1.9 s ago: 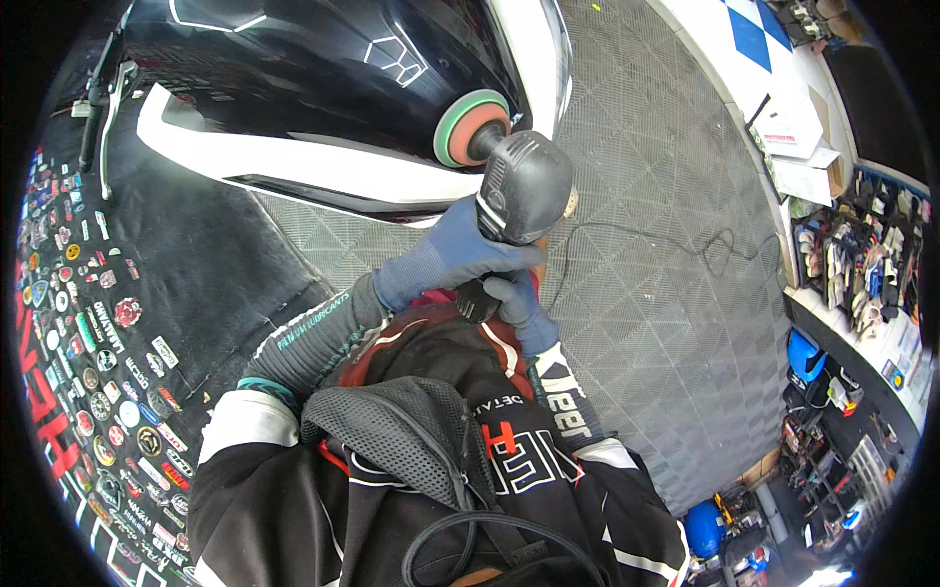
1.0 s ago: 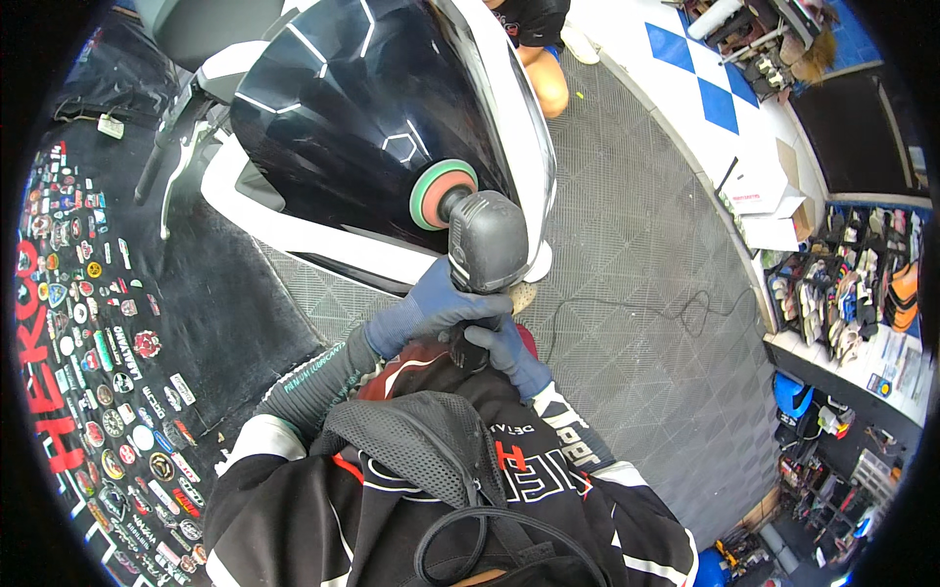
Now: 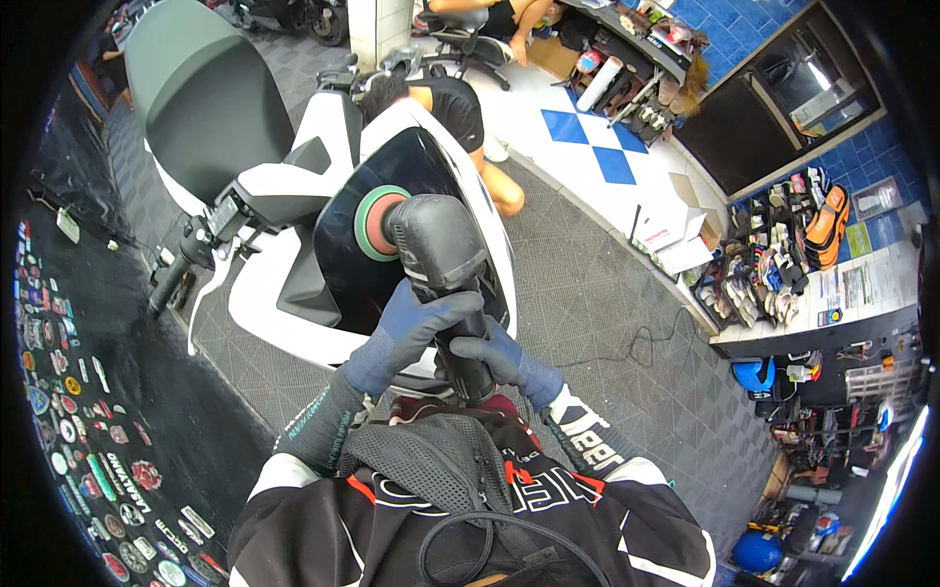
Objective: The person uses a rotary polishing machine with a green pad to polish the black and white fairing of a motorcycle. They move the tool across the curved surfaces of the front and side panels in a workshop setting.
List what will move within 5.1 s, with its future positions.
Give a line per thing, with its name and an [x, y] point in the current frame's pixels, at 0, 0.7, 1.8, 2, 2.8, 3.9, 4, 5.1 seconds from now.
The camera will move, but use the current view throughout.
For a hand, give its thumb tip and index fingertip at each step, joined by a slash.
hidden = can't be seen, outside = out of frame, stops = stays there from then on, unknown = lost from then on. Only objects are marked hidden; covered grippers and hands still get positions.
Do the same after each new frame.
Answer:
black rotary polisher with green pad: [444, 271] [411, 233] [446, 309] [450, 318] [475, 360] [511, 362] [511, 362] [416, 299]
left hand: [474, 299]/[472, 281] [428, 255]/[438, 235] [468, 343]/[475, 314] [474, 353]/[481, 322] [496, 391]/[498, 366] [525, 391]/[520, 384] [522, 391]/[519, 383] [424, 355]/[443, 305]
right hand: [451, 347]/[438, 334] [420, 312]/[420, 316] [448, 376]/[442, 366] [452, 387]/[446, 370] [475, 418]/[464, 394] [502, 416]/[470, 411] [500, 415]/[469, 411] [420, 378]/[420, 357]

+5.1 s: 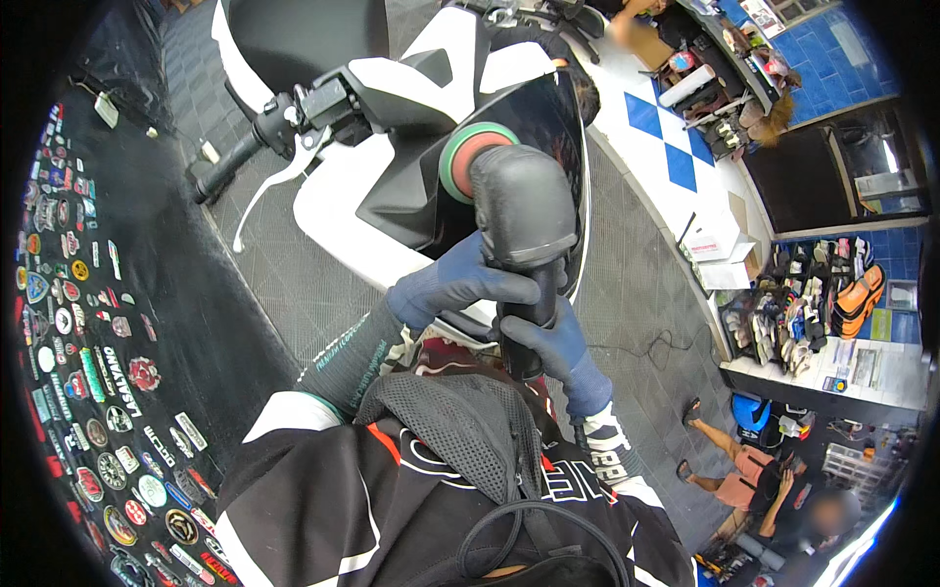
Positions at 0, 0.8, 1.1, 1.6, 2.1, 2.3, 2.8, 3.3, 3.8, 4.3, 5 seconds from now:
black rotary polisher with green pad: [526, 242] [571, 305] [597, 303] [597, 210] [573, 187] [577, 230] [591, 299] [598, 249] [581, 249] [637, 148] [628, 147]
left hand: [530, 302]/[556, 256] [597, 347]/[604, 324] [628, 329]/[624, 319] [620, 237]/[622, 216] [597, 209]/[589, 177] [608, 250]/[589, 222] [626, 301]/[602, 295] [624, 245]/[601, 231] [647, 219]/[612, 186] [665, 90]/[601, 88] [662, 153]/[671, 87]
right hand: [505, 323]/[502, 302] [563, 354]/[552, 336] [586, 337]/[564, 338] [595, 266]/[571, 268] [584, 258]/[566, 246] [598, 291]/[580, 269] [616, 324]/[604, 304] [637, 301]/[600, 292] [644, 275]/[605, 264] [667, 196]/[622, 191] [669, 195]/[620, 190]

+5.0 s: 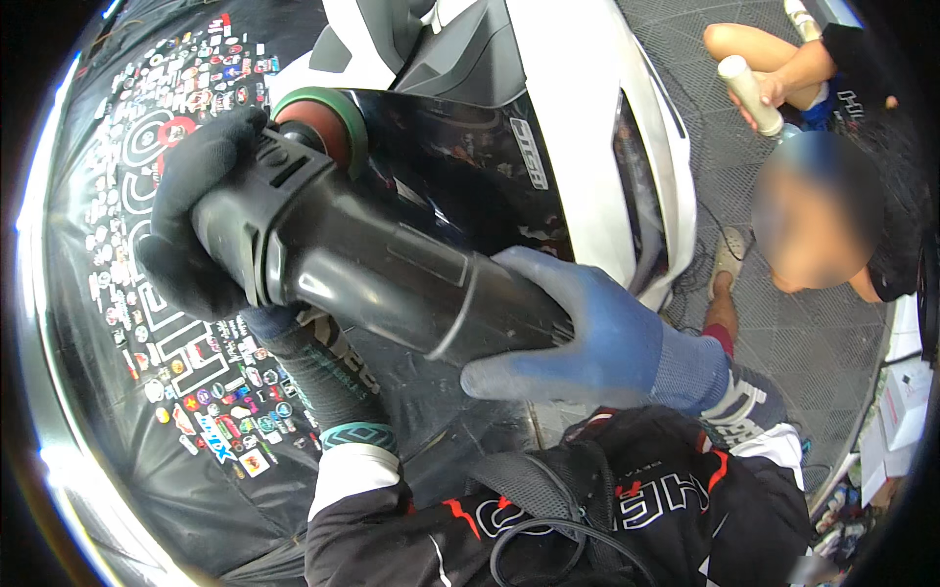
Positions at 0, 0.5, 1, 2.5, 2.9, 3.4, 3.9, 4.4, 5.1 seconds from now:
black rotary polisher with green pad: [345, 257] [406, 229] [405, 204] [432, 235] [455, 233] [459, 236] [451, 250] [433, 273] [478, 272]
left hand: [233, 335]/[155, 285] [218, 278]/[175, 162] [214, 250]/[196, 138] [242, 271]/[260, 178] [267, 263]/[291, 183] [280, 261]/[315, 198] [284, 276]/[324, 223] [319, 273]/[323, 268] [392, 299]/[429, 259]
right hand: [475, 394]/[468, 290] [535, 357]/[505, 250] [545, 342]/[506, 244] [561, 344]/[530, 245] [567, 330]/[539, 246] [570, 328]/[544, 243] [559, 331]/[536, 255] [549, 356]/[526, 267] [565, 345]/[548, 269]

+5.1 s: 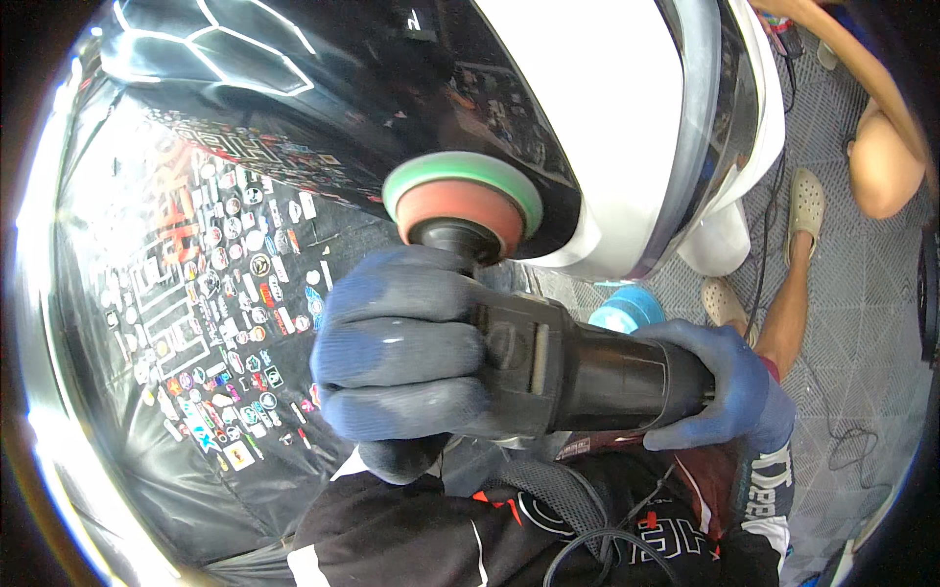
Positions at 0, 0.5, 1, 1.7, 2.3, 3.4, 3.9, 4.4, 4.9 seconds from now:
black rotary polisher with green pad: [551, 367] [501, 353] [497, 340] [286, 207] [97, 105] [600, 405] [410, 365] [529, 442] [713, 355]
left hand: [413, 477]/[480, 386] [278, 479]/[372, 349] [160, 514]/[326, 253] unknown
right hand: [645, 451]/[635, 335] [612, 472]/[605, 336] [625, 462]/[597, 325] [588, 522]/[523, 319] outside/[355, 233] [679, 474]/[664, 373] [682, 530]/[606, 353] [709, 550]/[636, 375] [750, 453]/[700, 346]

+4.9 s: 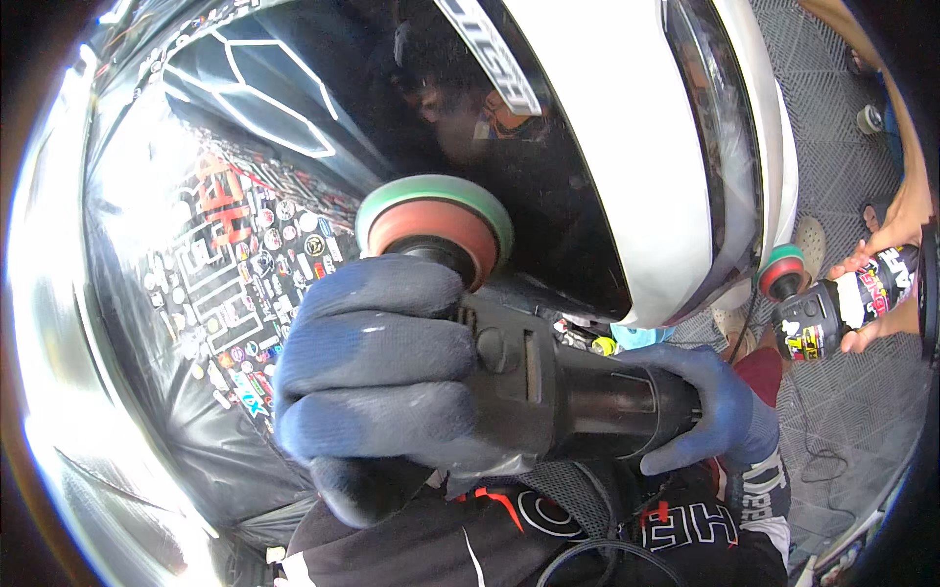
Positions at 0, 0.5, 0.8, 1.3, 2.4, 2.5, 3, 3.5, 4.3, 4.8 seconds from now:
black rotary polisher with green pad: [536, 384] [557, 405] [456, 389] [326, 323] [418, 456] [391, 459] [492, 434] [505, 434] [353, 428] [531, 438]
left hand: [338, 508]/[435, 394] [441, 503]/[514, 416] [300, 495]/[366, 382] [154, 334]/[98, 329] [255, 516]/[342, 438] [203, 519]/[284, 462] [391, 489]/[422, 490] [472, 488]/[466, 499] [274, 461]/[214, 461] [533, 481]/[547, 491]
right hand: [636, 484]/[610, 367] [636, 464]/[623, 380] [566, 476]/[554, 371] [493, 499]/[466, 363] [486, 474]/[486, 406] [477, 473]/[476, 407] [526, 437]/[569, 389] [521, 429]/[546, 394] [385, 417]/[421, 384] [528, 436]/[537, 404]

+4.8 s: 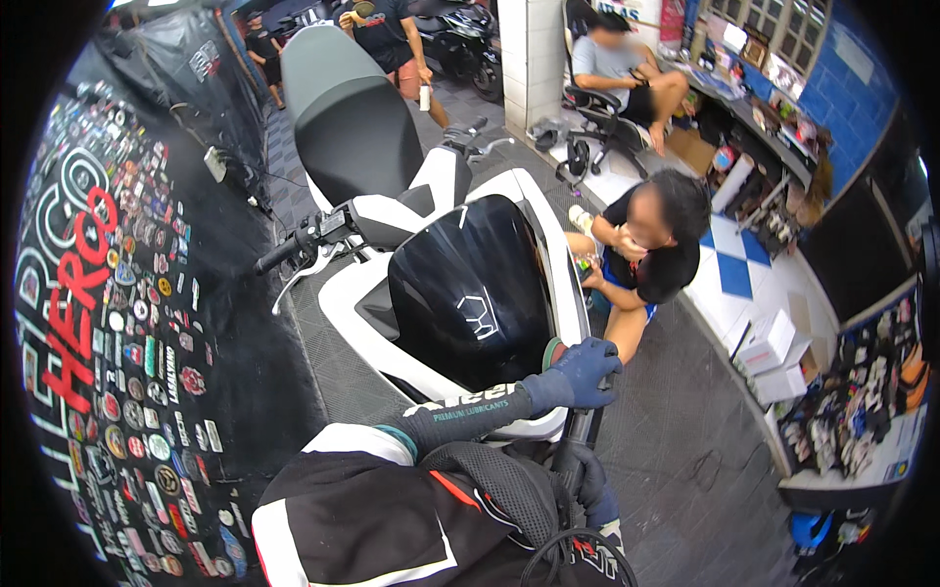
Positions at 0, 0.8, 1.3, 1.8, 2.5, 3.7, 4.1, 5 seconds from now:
black rotary polisher with green pad: [582, 418] [534, 349] [600, 404] [592, 282] [595, 396] [529, 305] [478, 371] [553, 283]
left hand: [610, 392]/[616, 369] [549, 304]/[548, 271] [618, 366]/[622, 337] [602, 240]/[597, 215] [618, 361]/[620, 339] [537, 259]/[533, 222] [480, 333]/[472, 301] [554, 227]/[550, 195]
right hand: [576, 445]/[555, 447] [524, 387]/[529, 375] [588, 434]/[570, 430] [592, 314]/[572, 324] [591, 420]/[571, 421] [521, 348]/[524, 341] [467, 409]/[487, 381] [545, 326]/[541, 315]

